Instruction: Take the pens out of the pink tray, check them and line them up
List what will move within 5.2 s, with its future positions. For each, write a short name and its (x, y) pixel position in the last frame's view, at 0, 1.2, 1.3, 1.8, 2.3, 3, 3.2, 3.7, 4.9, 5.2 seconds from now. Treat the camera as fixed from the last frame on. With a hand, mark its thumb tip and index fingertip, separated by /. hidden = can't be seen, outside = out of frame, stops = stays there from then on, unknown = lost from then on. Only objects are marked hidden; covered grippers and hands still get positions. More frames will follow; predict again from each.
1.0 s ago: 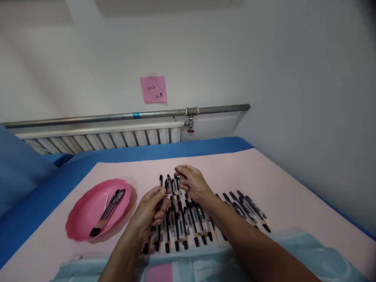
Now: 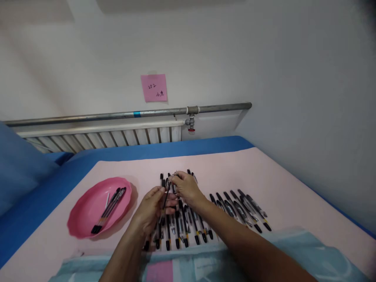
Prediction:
black gel pen: (165, 200) (202, 180) (202, 180) (198, 182) (198, 181) (198, 181) (198, 181) (198, 181) hidden hidden
black gel pen: (106, 210) (106, 210) (106, 210) (106, 210) (106, 210) (106, 210) (106, 210) (106, 209) (177, 191) (193, 197)
left hand: (167, 188)/(168, 190) (169, 191)/(171, 191) (170, 191)/(171, 191) (169, 191)/(170, 192) (166, 190)/(167, 191) (148, 186)/(148, 184) (132, 184)/(132, 181) (102, 196)/(103, 195) (179, 193)/(179, 193) (199, 197)/(197, 196)

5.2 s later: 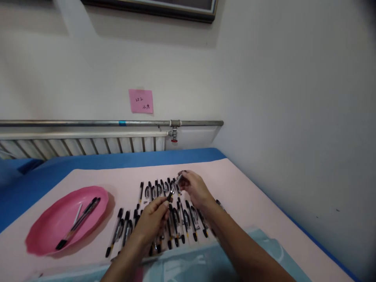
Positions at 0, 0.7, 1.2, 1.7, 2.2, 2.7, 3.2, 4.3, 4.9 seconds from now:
black gel pen: (167, 200) (185, 194) (182, 197) (183, 198) (185, 197) (180, 205) (180, 201) (182, 185) (180, 185)
left hand: (172, 199)/(172, 200) (186, 192)/(184, 200) (184, 193)/(182, 200) (184, 194)/(185, 200) (185, 196)/(186, 202) (182, 194)/(180, 195) (185, 196)/(182, 196) (171, 189)/(172, 191) (169, 190)/(169, 191)
right hand: (184, 172)/(182, 175) (186, 183)/(187, 187) (185, 184)/(183, 186) (191, 178)/(188, 181) (189, 179)/(192, 182) (180, 187)/(182, 191) (178, 191)/(178, 195) (182, 174)/(184, 178) (186, 185)/(187, 186)

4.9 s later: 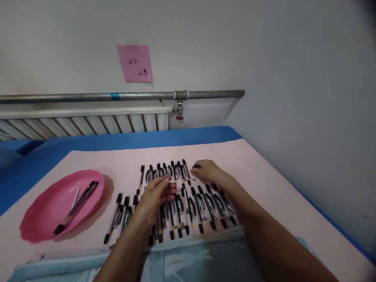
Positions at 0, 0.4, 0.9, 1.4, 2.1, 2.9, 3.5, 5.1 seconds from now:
black gel pen: (75, 207) (75, 207) (74, 201) (70, 191) (212, 192) (187, 188) stops
left hand: (170, 179)/(171, 179) (170, 179)/(171, 178) (78, 199)/(74, 198) (81, 192)/(82, 194) (200, 179)/(200, 187) (189, 179)/(189, 184) (189, 183)/(188, 190) unknown
right hand: (192, 171)/(193, 171) (194, 170)/(191, 168) (194, 164)/(192, 163) (180, 167)/(176, 168) (204, 158)/(199, 165) (189, 164)/(186, 163) (190, 163)/(188, 164) (188, 167)/(188, 170)

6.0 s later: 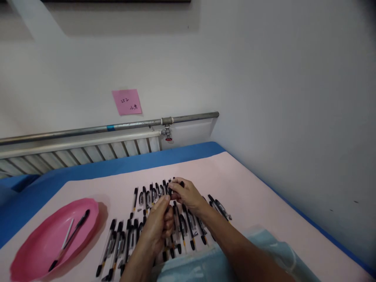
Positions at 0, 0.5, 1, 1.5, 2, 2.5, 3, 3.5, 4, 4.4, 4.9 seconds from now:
black gel pen: (169, 200) (170, 199) (171, 200) (171, 200) (157, 208) (159, 212) (166, 207) (191, 182) (183, 187) stops
black gel pen: (71, 239) (71, 239) (71, 239) (71, 239) (71, 239) (71, 239) (71, 239) (71, 239) (71, 239) (71, 239) (58, 252)
left hand: (170, 194)/(172, 200) (170, 194)/(173, 200) (171, 195)/(174, 200) (171, 199)/(178, 202) (163, 198)/(167, 202) (167, 197)/(167, 199) (171, 200)/(174, 206) (168, 198)/(170, 202) (167, 198)/(170, 202) (165, 197)/(167, 201) (93, 210)/(93, 209)
right hand: (170, 184)/(171, 186) (171, 181)/(171, 184) (170, 183)/(174, 184) (182, 172)/(182, 173) (194, 168)/(194, 169) (174, 182)/(173, 185) (166, 194)/(171, 196) (190, 173)/(192, 176) (186, 181)/(189, 184) (191, 188)/(193, 190) (189, 176)/(190, 180)

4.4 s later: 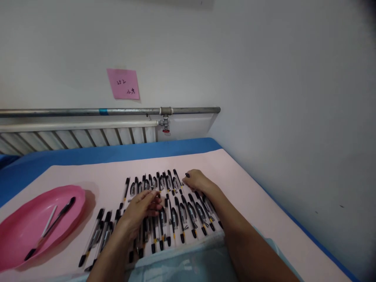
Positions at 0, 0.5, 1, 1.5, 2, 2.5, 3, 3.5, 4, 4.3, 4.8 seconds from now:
black gel pen: (52, 227) (31, 243) (85, 224) (141, 203) (149, 201) (153, 202) (156, 210) (159, 216) stops
left hand: (157, 190)/(159, 193) (77, 198)/(78, 197) unknown
right hand: (184, 182)/(186, 184) (184, 169)/(185, 174) (171, 172)/(170, 175) (182, 174)/(180, 177) (188, 175)/(186, 168) (186, 176)/(182, 171) (159, 191)/(162, 201) (181, 184)/(175, 189) (166, 200)/(170, 203) (167, 202)/(170, 202) (167, 199)/(170, 199)

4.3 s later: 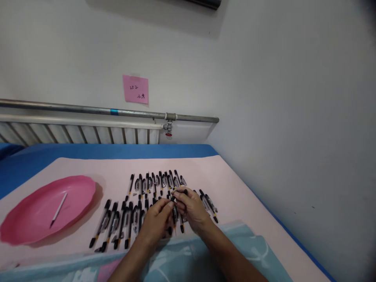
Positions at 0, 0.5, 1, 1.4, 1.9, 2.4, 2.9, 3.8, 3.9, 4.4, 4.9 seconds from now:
black gel pen: (168, 204) (168, 204) (169, 204) (169, 204) (170, 206) (170, 205) (168, 205) (165, 213) (164, 212) (166, 208) (196, 176)
left hand: (173, 201)/(176, 208) (174, 202)/(176, 208) (174, 202)/(174, 208) (175, 201)/(175, 208) (172, 200)/(175, 209) (172, 201)/(174, 211) (172, 200)/(174, 209) (173, 203)/(172, 209) (173, 205)/(170, 207) (171, 203)/(165, 191) (168, 200)/(164, 196)
right hand: (175, 193)/(176, 193) (175, 190)/(176, 192) (173, 192)/(177, 194) (174, 192)/(176, 194) (177, 190)/(173, 190) (173, 192)/(175, 194) (178, 190)/(181, 194) (171, 191)/(175, 196) (172, 190)/(174, 195) (166, 201)/(168, 207) (198, 166)/(200, 171)

